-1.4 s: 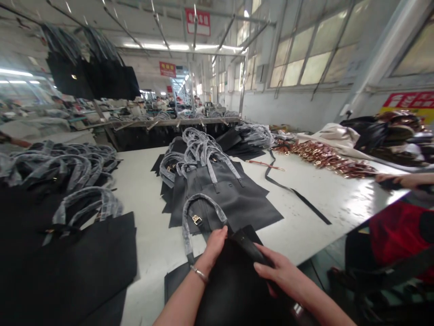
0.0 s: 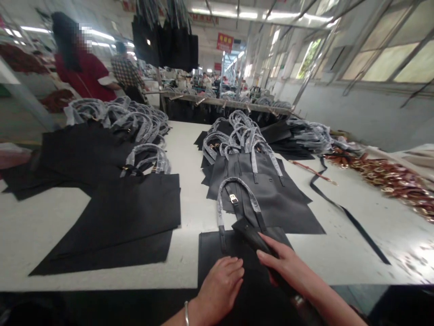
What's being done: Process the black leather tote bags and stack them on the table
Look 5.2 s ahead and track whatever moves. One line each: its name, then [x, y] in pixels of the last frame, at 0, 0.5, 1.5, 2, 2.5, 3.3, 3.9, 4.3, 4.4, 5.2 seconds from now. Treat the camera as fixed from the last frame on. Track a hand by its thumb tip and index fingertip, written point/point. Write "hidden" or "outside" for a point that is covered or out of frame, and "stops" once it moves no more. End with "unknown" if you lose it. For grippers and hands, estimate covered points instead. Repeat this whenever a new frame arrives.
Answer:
black handheld heat tool: [273, 264] [258, 271] [272, 265] hidden hidden [275, 291] [278, 291] [274, 293] [273, 281] [275, 281]
black leather tote panel with wrapped handle: [248, 279] [248, 278] [244, 281] [239, 239] [245, 263] [253, 285] [255, 283] stops
left hand: [240, 280]/[248, 275] [241, 287]/[246, 287] [221, 243]/[227, 242] [229, 239]/[226, 240] [225, 228]/[222, 231] [231, 233]/[227, 235] [232, 234]/[231, 236] [234, 234]/[233, 236] [235, 235]/[234, 237] [213, 253]/[211, 241]
right hand: [258, 253]/[253, 236] [239, 256]/[238, 257] [261, 261]/[262, 241] unknown

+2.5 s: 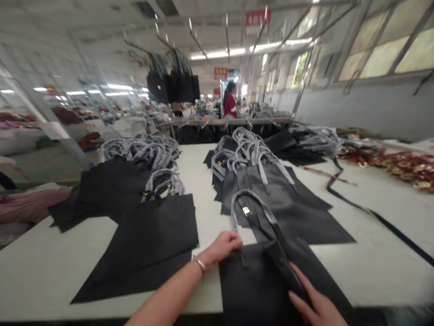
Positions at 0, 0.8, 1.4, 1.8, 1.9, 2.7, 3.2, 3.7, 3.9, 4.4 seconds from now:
black handheld heat tool: hidden [307, 317] [310, 316] [307, 319] [302, 305] [305, 306] [261, 286] [272, 287] [265, 294] [281, 281]
black leather tote panel with wrapped handle: [271, 288] [283, 314] [286, 311] [287, 309] [285, 308] [285, 310] [284, 304] [284, 306] [283, 305] [267, 288]
left hand: [243, 247]/[241, 251] [250, 252]/[247, 255] [251, 254]/[250, 256] [253, 253]/[252, 256] [254, 254]/[253, 257] [235, 276]/[231, 263] [234, 275]/[234, 273] [232, 272]/[235, 269] [230, 271]/[232, 265] [226, 272]/[226, 262]

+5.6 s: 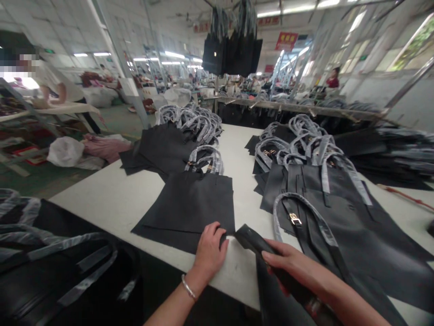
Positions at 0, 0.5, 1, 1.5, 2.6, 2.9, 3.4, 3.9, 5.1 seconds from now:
black handheld heat tool: [278, 267] [267, 259] [327, 280] [332, 286] outside outside outside outside outside
black leather tote panel with wrapped handle: [312, 306] [312, 306] [312, 306] [321, 297] outside outside outside outside outside
left hand: [225, 239]/[227, 232] [221, 236]/[227, 233] [234, 231]/[236, 226] [299, 218]/[310, 221] [313, 275]/[306, 282] [313, 283]/[312, 287] [336, 318]/[324, 296] [323, 314]/[326, 297] [279, 269]/[277, 264]
right hand: [260, 253]/[255, 250] [248, 243]/[244, 238] [320, 283]/[317, 258] [333, 298]/[343, 278] outside outside outside outside outside/[318, 302]

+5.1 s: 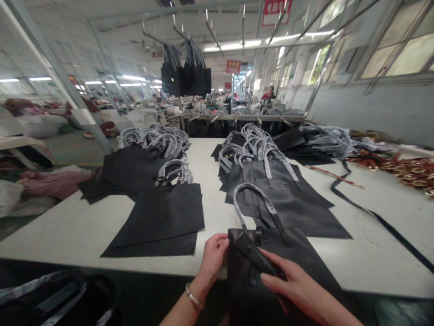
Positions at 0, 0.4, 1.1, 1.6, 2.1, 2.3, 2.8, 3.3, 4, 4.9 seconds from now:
black handheld heat tool: [270, 273] [269, 266] [342, 275] [327, 294] [335, 290] [329, 271] [300, 266] [301, 254] [272, 259] [291, 250]
black leather tote panel with wrapped handle: [275, 276] [276, 279] [225, 246] [272, 278] [273, 278] [273, 276] [271, 272] [267, 272] [266, 273] [267, 268]
left hand: [232, 240]/[233, 239] [237, 241]/[239, 235] [264, 194]/[264, 190] [257, 254]/[264, 249] [255, 258]/[268, 253] [257, 258]/[268, 252] [258, 258]/[266, 255] [255, 262]/[263, 258] [244, 266]/[247, 272] [246, 244]/[248, 246]
right hand: [261, 274]/[254, 251] [257, 257]/[251, 242] [334, 269]/[326, 254] [313, 280]/[307, 271] [309, 258]/[309, 265] [310, 247]/[307, 240] [284, 249]/[279, 246] [284, 238]/[285, 231] [257, 240]/[255, 234] [279, 242]/[279, 230]

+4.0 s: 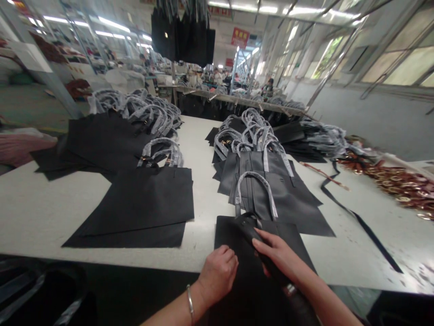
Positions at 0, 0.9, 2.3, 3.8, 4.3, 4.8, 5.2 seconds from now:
black handheld heat tool: [269, 259] [287, 250] hidden hidden hidden hidden [305, 273]
black leather tote panel with wrapped handle: [258, 270] [260, 265] [252, 233] hidden hidden hidden hidden
bunch of black leather tote panels: [282, 197] [282, 197] [282, 197] [285, 200] [286, 203] [290, 232] [293, 264]
left hand: [236, 262]/[237, 267] [240, 239]/[241, 240] [243, 225]/[233, 209] [250, 198]/[240, 189] [261, 195]/[255, 193] [256, 219]/[254, 209] [242, 260]/[235, 238]
right hand: [255, 239]/[250, 229] [278, 242]/[276, 227] unknown

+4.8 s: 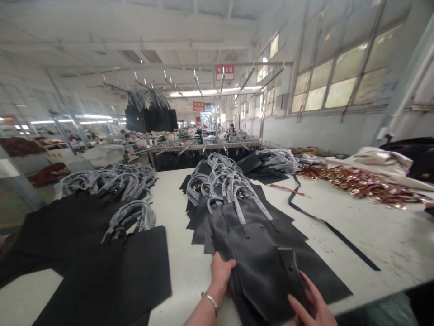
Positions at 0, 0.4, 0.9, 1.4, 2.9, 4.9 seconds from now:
black handheld heat tool: hidden [278, 317] [253, 306] [242, 286] [245, 258] [245, 258]
bunch of black leather tote panels: [271, 267] [282, 309] [271, 288] stops
left hand: [233, 264]/[229, 252] outside/[212, 300] outside/[239, 315] outside/[237, 316] [239, 300]/[230, 272] [234, 293]/[231, 279]

